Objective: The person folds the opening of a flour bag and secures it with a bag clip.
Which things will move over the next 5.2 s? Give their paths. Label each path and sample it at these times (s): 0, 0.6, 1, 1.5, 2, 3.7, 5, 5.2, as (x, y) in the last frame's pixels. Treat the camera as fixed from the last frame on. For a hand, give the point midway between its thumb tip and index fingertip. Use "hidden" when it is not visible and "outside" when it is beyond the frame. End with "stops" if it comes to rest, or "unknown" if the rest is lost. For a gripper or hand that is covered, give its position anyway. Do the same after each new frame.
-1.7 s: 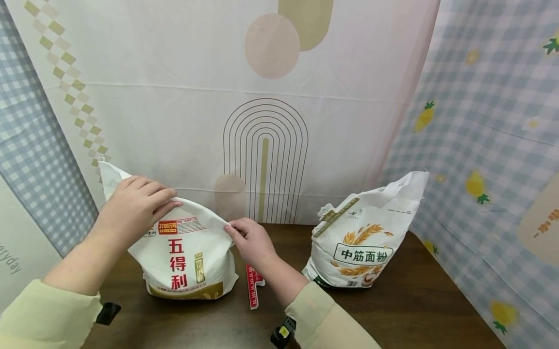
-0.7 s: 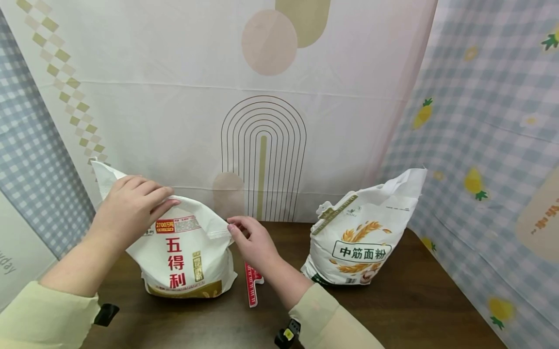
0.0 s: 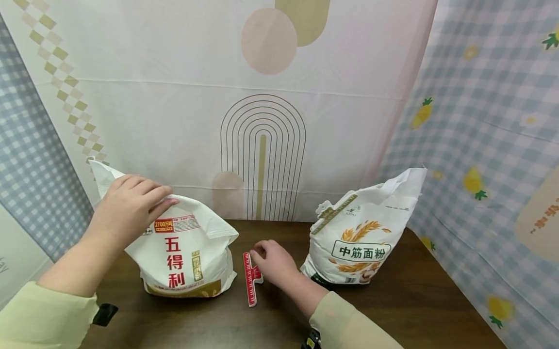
red and white bag clip: (251, 277) (250, 278) (253, 277) (256, 272) (258, 272) (258, 241) (246, 207) (247, 204)
right hand: (255, 250) (257, 274) (260, 271) (261, 263) (262, 261) (262, 239) (256, 207) (257, 204)

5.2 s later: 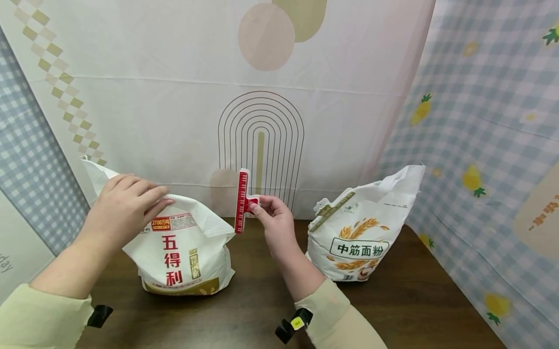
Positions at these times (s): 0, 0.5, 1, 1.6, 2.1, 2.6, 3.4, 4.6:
red and white bag clip: (244, 202) (232, 205) (222, 208) (208, 212) (201, 213) (197, 212) stops
right hand: (255, 202) (244, 205) (233, 208) (219, 211) (214, 215) stops

